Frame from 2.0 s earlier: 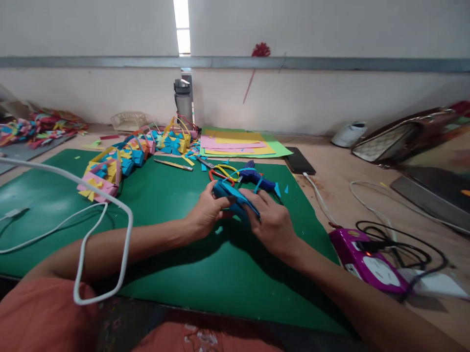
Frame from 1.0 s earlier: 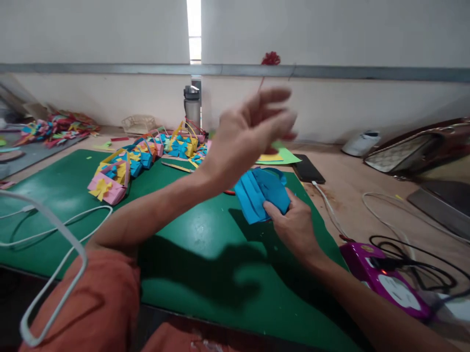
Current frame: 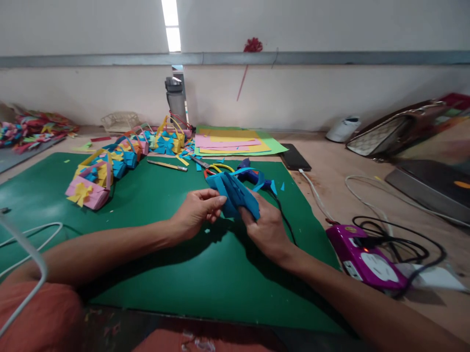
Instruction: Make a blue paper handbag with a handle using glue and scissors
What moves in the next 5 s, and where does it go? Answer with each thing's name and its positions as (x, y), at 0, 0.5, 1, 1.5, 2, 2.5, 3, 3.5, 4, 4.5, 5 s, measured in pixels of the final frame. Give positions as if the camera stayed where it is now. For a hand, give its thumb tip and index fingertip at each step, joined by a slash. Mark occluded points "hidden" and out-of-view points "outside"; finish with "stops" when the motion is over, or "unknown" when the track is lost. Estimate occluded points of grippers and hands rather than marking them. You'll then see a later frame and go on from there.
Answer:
blue paper handbag: (234, 195) (235, 201) (233, 203) (234, 202) (244, 190) (232, 191) (233, 194) (236, 199) (236, 202) (231, 213) (229, 201)
left hand: (229, 196)/(221, 201) (223, 190)/(225, 190) (223, 191)/(220, 200) (221, 178)/(215, 184) (227, 184)/(228, 189) (228, 190)/(220, 199) (232, 201)/(227, 208) (235, 204)/(234, 213) (220, 182)/(220, 194) (222, 183)/(245, 211) (216, 182)/(245, 201)
right hand: (242, 204)/(234, 188) (244, 205)/(234, 186) (242, 207)/(232, 188) (244, 206)/(237, 185) (251, 198)/(248, 183) (237, 215)/(235, 184) (238, 201)/(239, 189) (242, 198)/(241, 203) (243, 196)/(247, 206) (238, 206)/(236, 202) (227, 221)/(233, 187)

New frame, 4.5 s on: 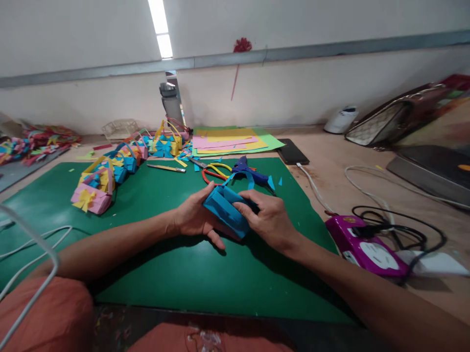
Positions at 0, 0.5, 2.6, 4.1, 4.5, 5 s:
blue paper handbag: (228, 209) (224, 198) (220, 205) stops
left hand: (217, 180)/(242, 207) (211, 180)/(241, 197) (238, 221)/(241, 197) (233, 225)/(237, 202) stops
right hand: (234, 202)/(232, 199) (224, 218)/(228, 184) (232, 214)/(230, 192) (243, 205)/(235, 191) (241, 207)/(232, 197) (237, 217)/(227, 207)

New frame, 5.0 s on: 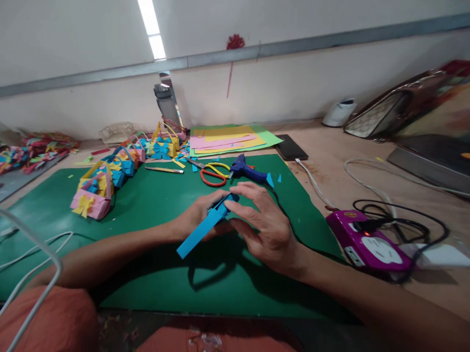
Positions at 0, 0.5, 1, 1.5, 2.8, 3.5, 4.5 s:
blue paper handbag: (219, 208) (221, 212) (221, 214) (221, 215) (214, 215) (233, 197) (225, 203)
left hand: (234, 226)/(238, 199) (230, 230)/(235, 209) (232, 235)/(235, 213) (235, 233)/(238, 210) (227, 234)/(241, 184) (218, 188)/(211, 179) (229, 221)/(229, 189)
right hand: (235, 217)/(224, 207) (231, 226)/(224, 219) (230, 226)/(221, 220) (229, 226)/(223, 222) (224, 221)/(226, 218) (243, 185)/(247, 188) (228, 218)/(234, 206)

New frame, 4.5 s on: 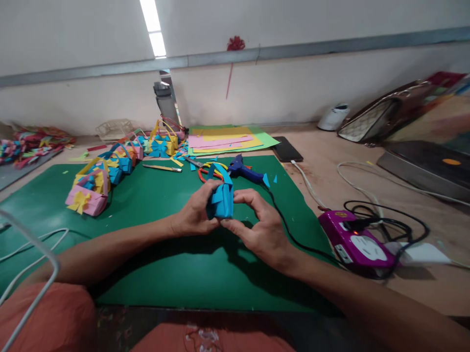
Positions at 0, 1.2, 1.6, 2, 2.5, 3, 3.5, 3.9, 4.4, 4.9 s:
blue paper handbag: (222, 200) (220, 207) (220, 210) (219, 206) (224, 220) (225, 220) (227, 246) (233, 244) (219, 237) (214, 234)
left hand: (226, 218)/(227, 187) (228, 222)/(228, 199) (233, 226)/(227, 203) (229, 220)/(231, 198) (231, 230)/(234, 226) (224, 235)/(239, 218) (222, 247)/(238, 225) (231, 269)/(239, 230) (203, 260)/(217, 205) (205, 252)/(219, 213)
right hand: (225, 215)/(232, 203) (223, 229)/(215, 221) (221, 226)/(221, 206) (223, 226)/(220, 216) (228, 217)/(223, 216) (225, 220)/(224, 215) (227, 223)/(225, 224) (227, 214)/(226, 219) (221, 240)/(220, 212) (225, 249)/(213, 219)

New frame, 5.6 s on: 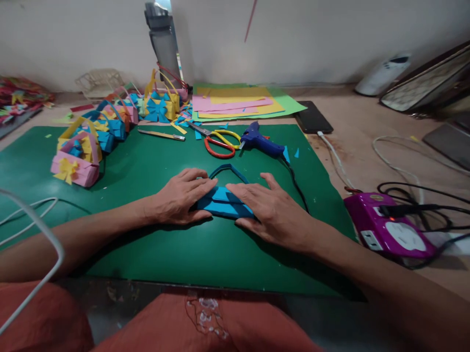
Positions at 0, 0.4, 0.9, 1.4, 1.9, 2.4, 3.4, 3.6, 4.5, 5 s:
blue paper handbag: (224, 202) (226, 200) (230, 199) (229, 245) (239, 225) (235, 197) (256, 180) (259, 171) (252, 172) (249, 173)
left hand: (211, 216)/(221, 183) (217, 212)/(224, 185) (224, 208)/(227, 183) (231, 202)/(234, 181) (226, 236)/(239, 205) (233, 189)/(253, 187) (222, 160)/(224, 158) (218, 161)/(213, 167) (222, 168)/(217, 168) (217, 165)/(210, 169)
right hand: (239, 216)/(225, 189) (240, 211)/(225, 187) (235, 206)/(225, 180) (243, 188)/(236, 166) (247, 192)/(241, 170) (264, 186)/(266, 167) (290, 160)/(293, 173) (292, 152)/(293, 162) (280, 158)/(282, 167) (279, 163)/(283, 175)

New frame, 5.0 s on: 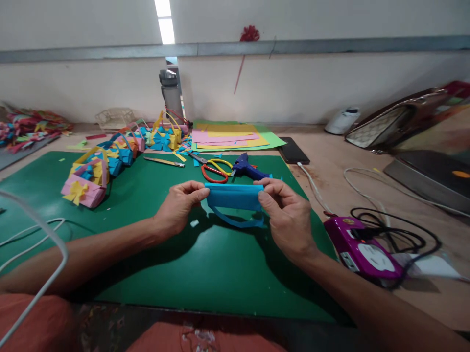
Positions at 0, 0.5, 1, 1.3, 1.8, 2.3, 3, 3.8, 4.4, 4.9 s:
blue paper handbag: (235, 198) (232, 194) (227, 196) (227, 200) (220, 195) (223, 208) (231, 211) (228, 208) (231, 209) (224, 208)
left hand: (210, 190)/(204, 194) (207, 183)/(200, 190) (201, 187)/(195, 193) (202, 190)/(197, 197) (197, 194)/(191, 200) (197, 235)/(198, 236) (196, 209)/(202, 197) (220, 195)/(224, 192) (220, 198)/(222, 201) (220, 201)/(224, 199)
right hand: (259, 190)/(263, 200) (256, 193)/(260, 197) (252, 191)/(255, 205) (252, 193)/(257, 209) (249, 198)/(255, 210) (240, 190)/(239, 187) (246, 189)/(241, 196) (238, 191)/(236, 200) (245, 209)/(239, 201) (232, 215)/(223, 202)

